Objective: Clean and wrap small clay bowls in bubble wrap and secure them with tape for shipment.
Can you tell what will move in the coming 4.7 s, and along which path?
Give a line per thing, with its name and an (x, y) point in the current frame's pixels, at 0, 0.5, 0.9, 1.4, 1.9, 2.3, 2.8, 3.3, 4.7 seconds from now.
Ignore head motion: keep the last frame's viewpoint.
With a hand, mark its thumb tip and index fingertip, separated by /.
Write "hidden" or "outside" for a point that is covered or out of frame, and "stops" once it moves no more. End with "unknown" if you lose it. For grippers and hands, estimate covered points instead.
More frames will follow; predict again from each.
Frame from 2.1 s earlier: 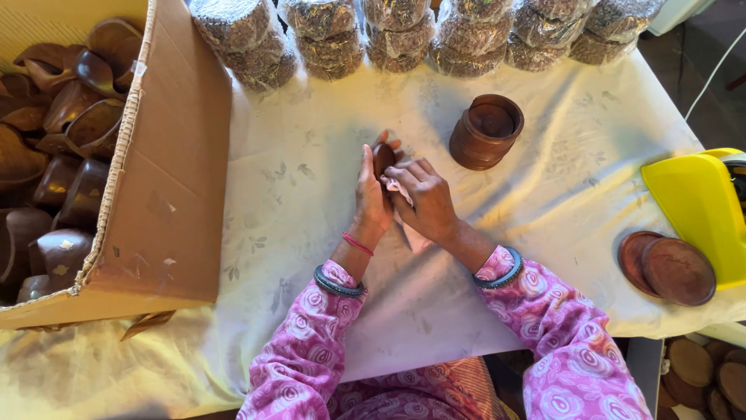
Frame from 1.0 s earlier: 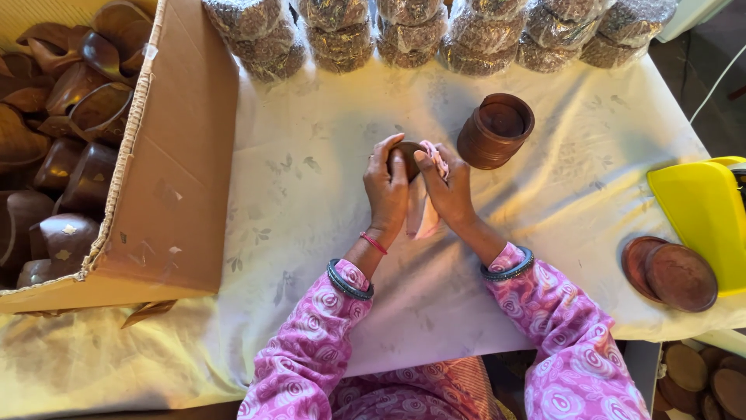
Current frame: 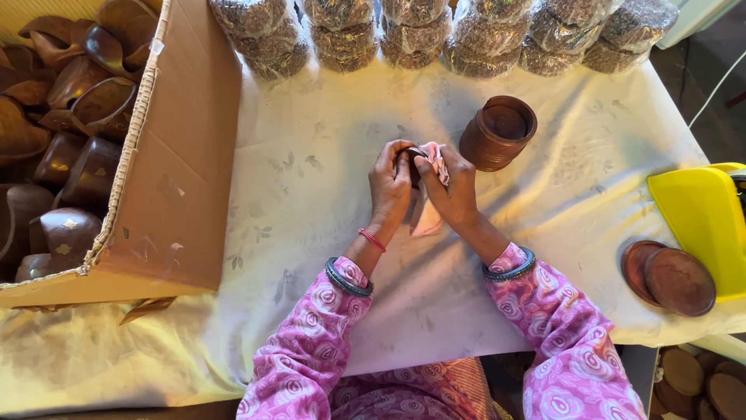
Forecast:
small round brown lid: (411, 161) (410, 156) (412, 161) (409, 160) (410, 159) (408, 156) (393, 162) hidden hidden
pink cloth: (429, 196) (426, 198) (427, 198) (425, 198) (427, 196) (426, 199) (428, 192) (413, 189) (412, 195)
left hand: (405, 152)/(410, 146) (401, 161)/(405, 154) (399, 155)/(407, 145) (400, 161)/(408, 158) (397, 154)/(405, 149) (406, 156)/(407, 141) (376, 145)/(384, 145) (390, 149)/(419, 150) (393, 151)/(421, 141)
right hand: (420, 157)/(427, 155) (417, 158)/(428, 156) (417, 163)/(425, 159) (417, 160)/(426, 155) (419, 159)/(426, 154) (417, 159)/(425, 159) (419, 157)/(427, 153) (411, 165)/(415, 140) (413, 177)/(410, 162)

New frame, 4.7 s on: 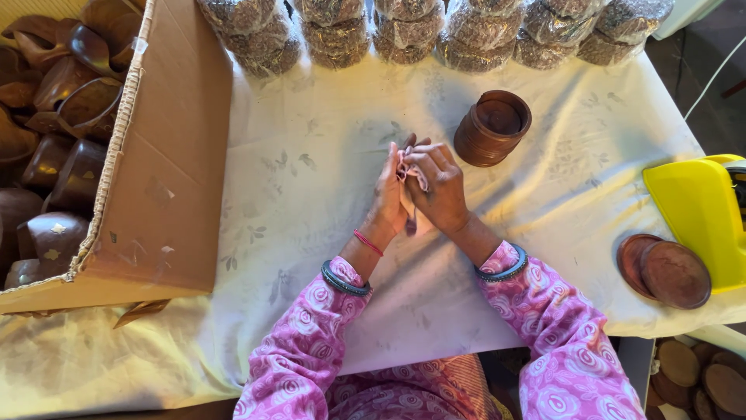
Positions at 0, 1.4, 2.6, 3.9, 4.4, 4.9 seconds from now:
small round brown lid: hidden (394, 159) (390, 160) (396, 147) (415, 145) (410, 151)
pink cloth: (409, 190) (404, 202) (404, 200) (409, 202) (418, 192) (469, 225)
left hand: (390, 145)/(418, 135) (371, 142)/(401, 129) (372, 144)/(394, 133) (380, 141)/(395, 133) (394, 154)/(399, 152) (392, 154)/(396, 156)
right hand: (410, 171)/(407, 157) (396, 191)/(392, 178) (394, 191)/(391, 176) (412, 163)/(407, 163) (409, 164)/(412, 143) (474, 216)/(480, 201)

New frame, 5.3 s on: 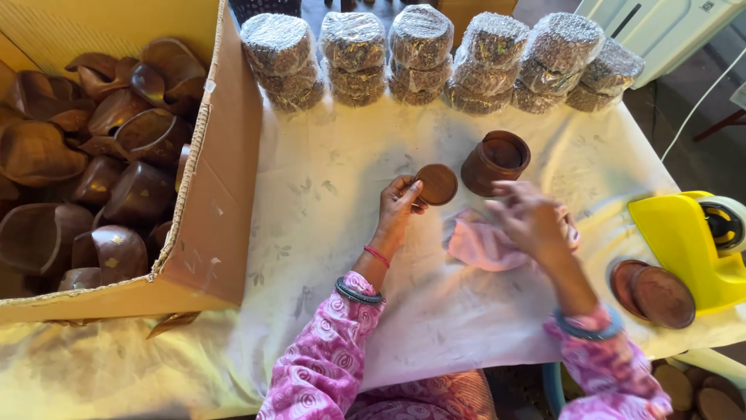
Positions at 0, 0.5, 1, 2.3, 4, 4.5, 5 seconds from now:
small round brown lid: (435, 184) (492, 160) (502, 147) (479, 157) (463, 163) stops
brown mug: (495, 163) (495, 163) (495, 163) (471, 169) (459, 179) stops
left hand: (419, 182)/(422, 183) (425, 180)/(433, 180) (433, 192)/(434, 194) (434, 195)/(437, 196) outside/(118, 418) unknown
right hand: (491, 205)/(497, 185) (504, 163)/(501, 151) (520, 142)/(522, 138) (460, 184)/(506, 132) (500, 167)/(485, 174) (499, 163)/(483, 171) (494, 166)/(478, 171)

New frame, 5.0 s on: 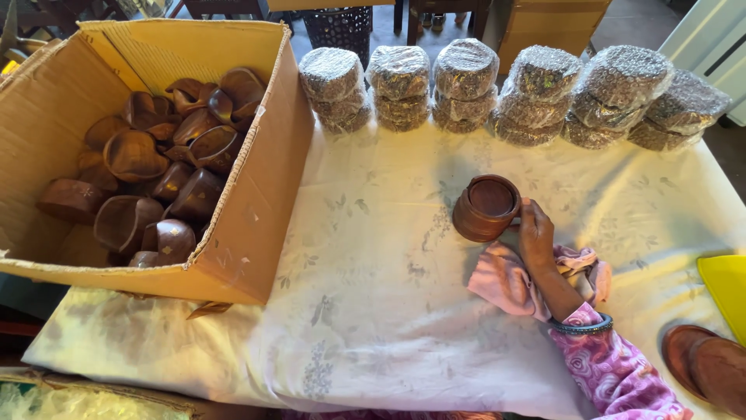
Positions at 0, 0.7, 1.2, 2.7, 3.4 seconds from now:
left hand: (116, 414)/(122, 383) (390, 223)/(396, 202) (357, 212)/(359, 199) (359, 209)/(356, 205) (397, 235)/(414, 227)
right hand: (528, 202)/(512, 205) (446, 259)/(463, 223) (461, 244)/(459, 239) (483, 230)/(489, 220) (460, 248)/(466, 220)

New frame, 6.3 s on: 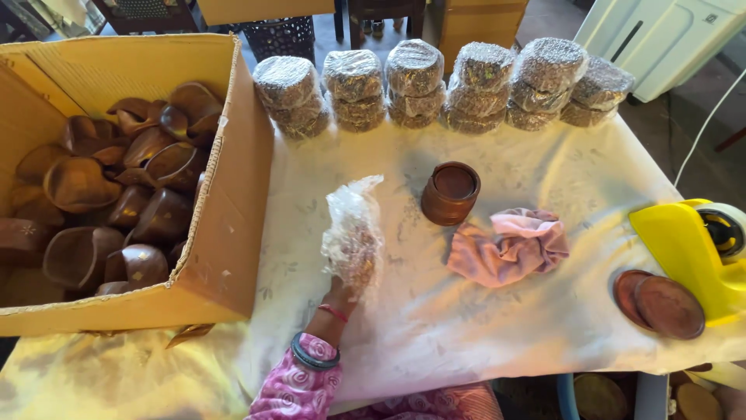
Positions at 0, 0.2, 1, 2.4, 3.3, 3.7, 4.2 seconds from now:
bubble wrap sheet: (353, 231) (372, 238) (402, 251) (387, 244) (398, 260) (393, 269) (409, 256)
left hand: (365, 248)/(362, 243) (382, 256)/(377, 245) (380, 237)/(368, 206) (354, 227)/(347, 202) (393, 248)/(381, 215) (384, 248)/(376, 214) (391, 241)/(389, 231)

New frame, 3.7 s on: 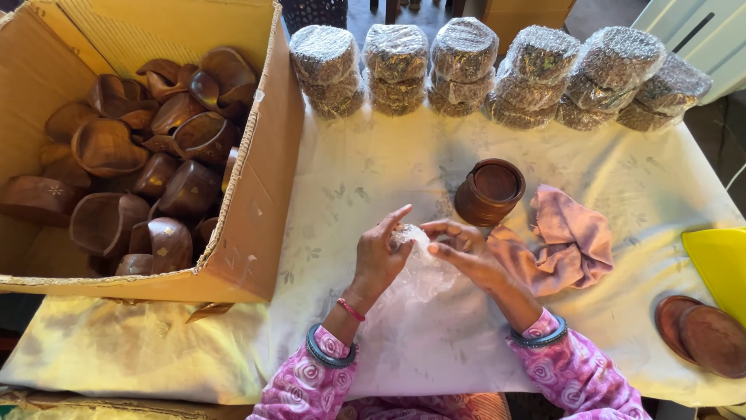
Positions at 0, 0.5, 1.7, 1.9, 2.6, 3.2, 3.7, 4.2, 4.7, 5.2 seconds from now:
bubble wrap sheet: (420, 262) (438, 250) (462, 199) (467, 200) (447, 228) (445, 233) (441, 233) (446, 233) (432, 234) (429, 236)
left hand: (413, 240)/(408, 203) (420, 233)/(419, 223) (420, 197)/(411, 167) (407, 184)/(408, 184) (406, 182)/(387, 154) (443, 208)/(447, 204) (442, 201)/(441, 213) (443, 208)/(441, 199) (461, 215)/(451, 206) (461, 215)/(454, 210)
right hand: (431, 246)/(422, 232) (461, 225)/(465, 219) (526, 187)/(537, 167) (529, 185)/(544, 168) (498, 210)/(500, 185) (489, 211)/(487, 206) (467, 230)/(488, 189) (490, 210)/(488, 213) (501, 204)/(493, 202) (477, 213)/(487, 206)

